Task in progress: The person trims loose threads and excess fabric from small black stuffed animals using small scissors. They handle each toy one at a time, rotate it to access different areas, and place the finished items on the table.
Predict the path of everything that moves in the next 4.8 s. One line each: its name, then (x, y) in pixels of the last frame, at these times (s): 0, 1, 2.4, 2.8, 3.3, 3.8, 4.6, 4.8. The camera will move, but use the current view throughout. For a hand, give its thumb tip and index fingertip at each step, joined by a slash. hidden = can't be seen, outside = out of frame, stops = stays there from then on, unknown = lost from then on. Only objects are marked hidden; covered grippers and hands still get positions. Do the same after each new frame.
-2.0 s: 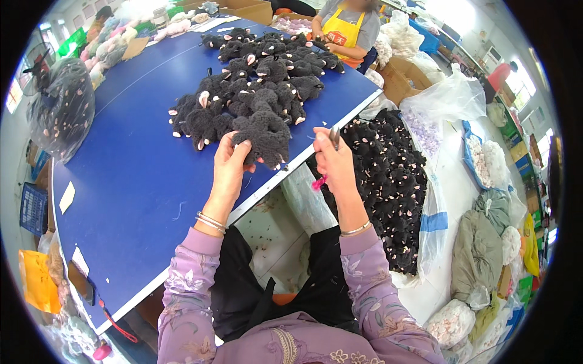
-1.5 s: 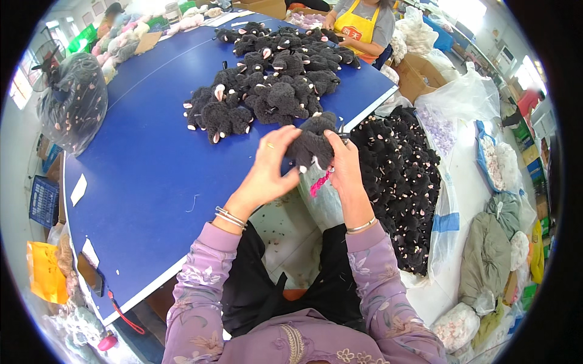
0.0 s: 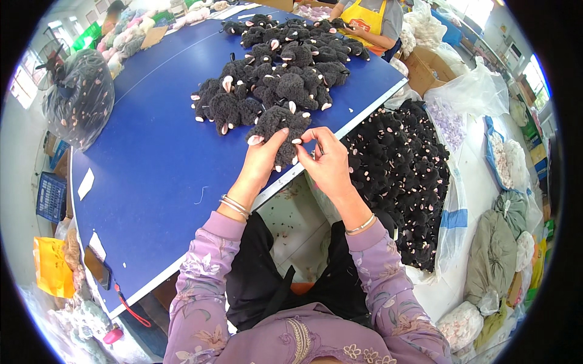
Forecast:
small thread snips with pink ribbon: (318, 148) (313, 152) (311, 161) (341, 136) (344, 137) (367, 130) (338, 135) (332, 139)
black stuffed animal: (281, 132) (274, 132) (274, 131) (292, 140) (291, 139) (301, 146) hidden hidden
black stuffed animal: (233, 110) (233, 110) (233, 110) (233, 110) (233, 110) (233, 110) (240, 111) (261, 119)
left hand: (285, 130)/(289, 126) (276, 129)/(275, 120) (276, 127)/(277, 119) (278, 129)/(287, 128) (285, 131)/(290, 127) (298, 142)/(300, 134) (252, 123)/(246, 112) (254, 113)/(255, 111)
right hand: (300, 148)/(307, 141) (303, 156)/(312, 151) (294, 163)/(305, 158) (319, 135)/(319, 137) (322, 134)/(327, 131) (343, 129)/(338, 132) (323, 136)/(317, 141) (315, 140)/(312, 143)

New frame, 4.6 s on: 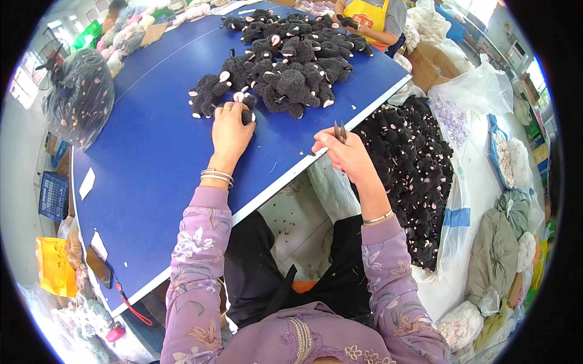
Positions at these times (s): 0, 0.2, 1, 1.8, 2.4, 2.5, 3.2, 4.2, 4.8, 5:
small thread snips with pink ribbon: (340, 134) (333, 137) (322, 154) (329, 144) (307, 148) (309, 148) (325, 154) (351, 137) (344, 136) (318, 154)
black stuffed animal: (240, 109) (260, 118) (292, 133) (288, 133) (288, 131) (288, 131) (290, 133) (316, 139) (280, 119) (275, 120)
left hand: (253, 122)/(246, 110) (253, 112)/(255, 109) (291, 127)/(287, 121) (284, 127)/(289, 131) (284, 126)/(287, 128) (284, 126)/(288, 128) (288, 128)/(291, 132) (294, 133)/(287, 119) (275, 118)/(286, 118) (273, 117)/(283, 120)
right hand: (324, 134)/(318, 139) (316, 139)/(313, 142) (304, 152)/(308, 143) (313, 144)/(310, 147) (300, 153)/(310, 159) (301, 151)/(311, 159) (316, 139)/(316, 148) (331, 135)/(334, 142) (328, 134)/(324, 142) (298, 155)/(304, 144)

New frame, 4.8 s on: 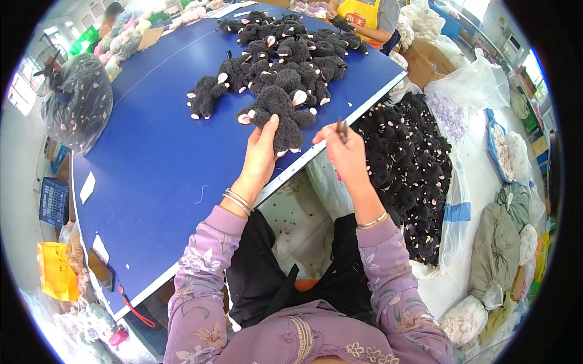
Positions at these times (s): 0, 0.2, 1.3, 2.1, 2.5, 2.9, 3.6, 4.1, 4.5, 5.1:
small thread snips with pink ribbon: (342, 132) (316, 150) (314, 143) (302, 148) (298, 158) (338, 129) (340, 132) (358, 138) (328, 132) (318, 137)
black stuffed animal: (278, 116) (273, 118) (270, 123) (265, 122) (270, 123) (290, 130) (301, 144) hidden hidden hidden
black stuffed animal: (207, 95) (207, 95) (207, 95) (207, 95) (207, 95) (207, 95) (207, 95) (207, 92) (245, 109) (279, 136)
left hand: (273, 116)/(284, 116) (272, 115)/(282, 118) (282, 127)/(282, 126) (279, 124)/(275, 121) (279, 125)/(274, 117) (296, 133)/(297, 122) (276, 115)/(270, 135) (215, 108)/(201, 96) (232, 123)/(237, 113) (279, 135)/(283, 128)
right hand: (326, 131)/(322, 138) (296, 152)/(303, 141) (294, 145)/(298, 136) (284, 147)/(289, 143) (284, 156)/(294, 155) (319, 128)/(323, 129) (322, 138)/(329, 141) (359, 115)/(349, 122) (316, 130)/(311, 133) (298, 141)/(295, 143)

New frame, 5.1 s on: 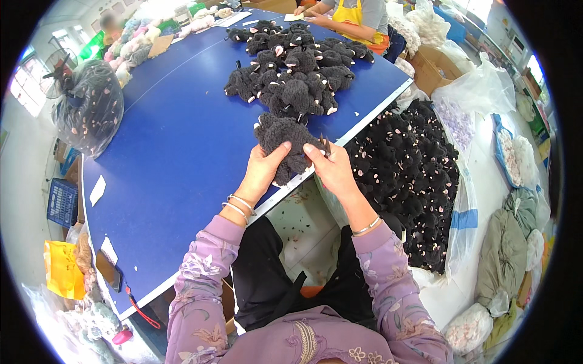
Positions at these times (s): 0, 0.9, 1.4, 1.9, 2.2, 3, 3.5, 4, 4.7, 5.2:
small thread snips with pink ribbon: (325, 147) (348, 137) (327, 150) (348, 134) (337, 137) (332, 147) (329, 135) (329, 137) (329, 145) (324, 150)
black stuffed animal: (287, 146) (296, 143) (304, 140) (316, 151) (312, 154) (307, 168) (304, 161) (304, 164) (269, 133) (274, 141)
left hand: (288, 144)/(291, 137) (295, 153)/(296, 147) (292, 160)/(297, 139) (303, 156)/(305, 146) (303, 169)/(308, 157) (311, 178)/(315, 162) (302, 173)/(308, 157) (302, 174)/(309, 158) (270, 135)/(277, 127) (281, 135)/(286, 136)
right hand: (306, 150)/(303, 152) (332, 132)/(331, 140) (306, 151)/(306, 140) (324, 140)/(318, 132) (317, 141)/(312, 134) (316, 154)/(313, 151) (314, 135)/(308, 139) (313, 138)/(308, 140) (317, 146)/(312, 145) (299, 151)/(306, 144)

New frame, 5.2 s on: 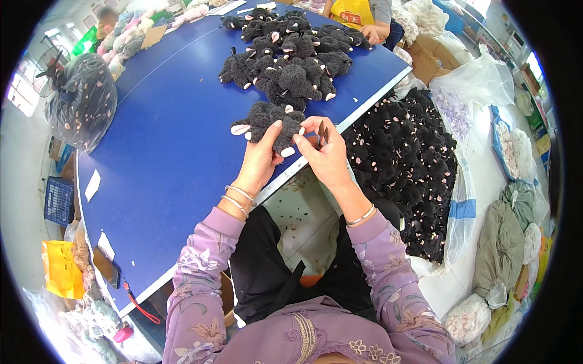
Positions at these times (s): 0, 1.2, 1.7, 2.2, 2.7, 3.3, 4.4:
small thread snips with pink ribbon: (322, 136) (331, 135) (346, 129) (327, 130) (337, 136) (327, 134) (331, 134)
black stuffed animal: (271, 126) (271, 122) (260, 118) (270, 119) (274, 120) (268, 116) (294, 126)
left hand: (278, 121)/(283, 122) (278, 120)/(280, 118) (263, 115)/(266, 112) (280, 126)/(279, 116) (282, 126)/(285, 131) (278, 123)/(278, 119) (290, 139)/(297, 127)
right hand: (297, 137)/(304, 130) (308, 139)/(311, 132) (328, 128)/(328, 131) (316, 127)/(310, 139) (313, 138)/(317, 130) (311, 134)/(306, 139) (313, 131)/(311, 131)

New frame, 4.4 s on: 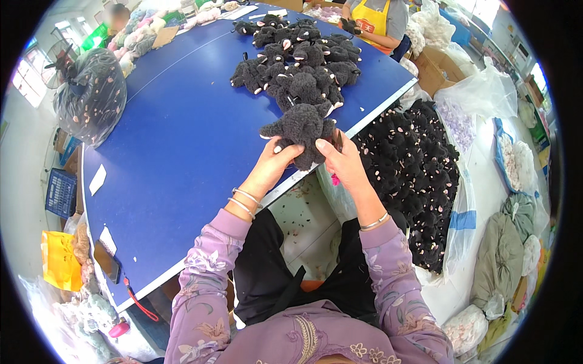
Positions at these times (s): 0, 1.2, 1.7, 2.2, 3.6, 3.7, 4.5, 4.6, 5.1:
small thread snips with pink ribbon: (337, 142) (324, 146) (339, 139) (343, 138) (334, 149) (334, 150) (328, 155) stops
black stuffed animal: (302, 133) (285, 121) (295, 125) (302, 133) (277, 130) (277, 131) (274, 119) (273, 118) (280, 122)
left hand: (297, 145)/(305, 134) (292, 134)/(297, 127) (294, 138)/(302, 139) (292, 133)/(300, 128) (262, 125)/(265, 123) (261, 125)/(265, 122) (260, 126)/(259, 113) (261, 127)/(260, 113) (265, 130)/(264, 116)
right hand: (320, 138)/(318, 138) (303, 151)/(302, 143) (328, 137)/(320, 141) (324, 141)/(323, 143) (318, 154)/(319, 147) (318, 156)/(319, 148) (311, 158)/(310, 158) (305, 160)/(307, 154) (304, 156)/(312, 150)

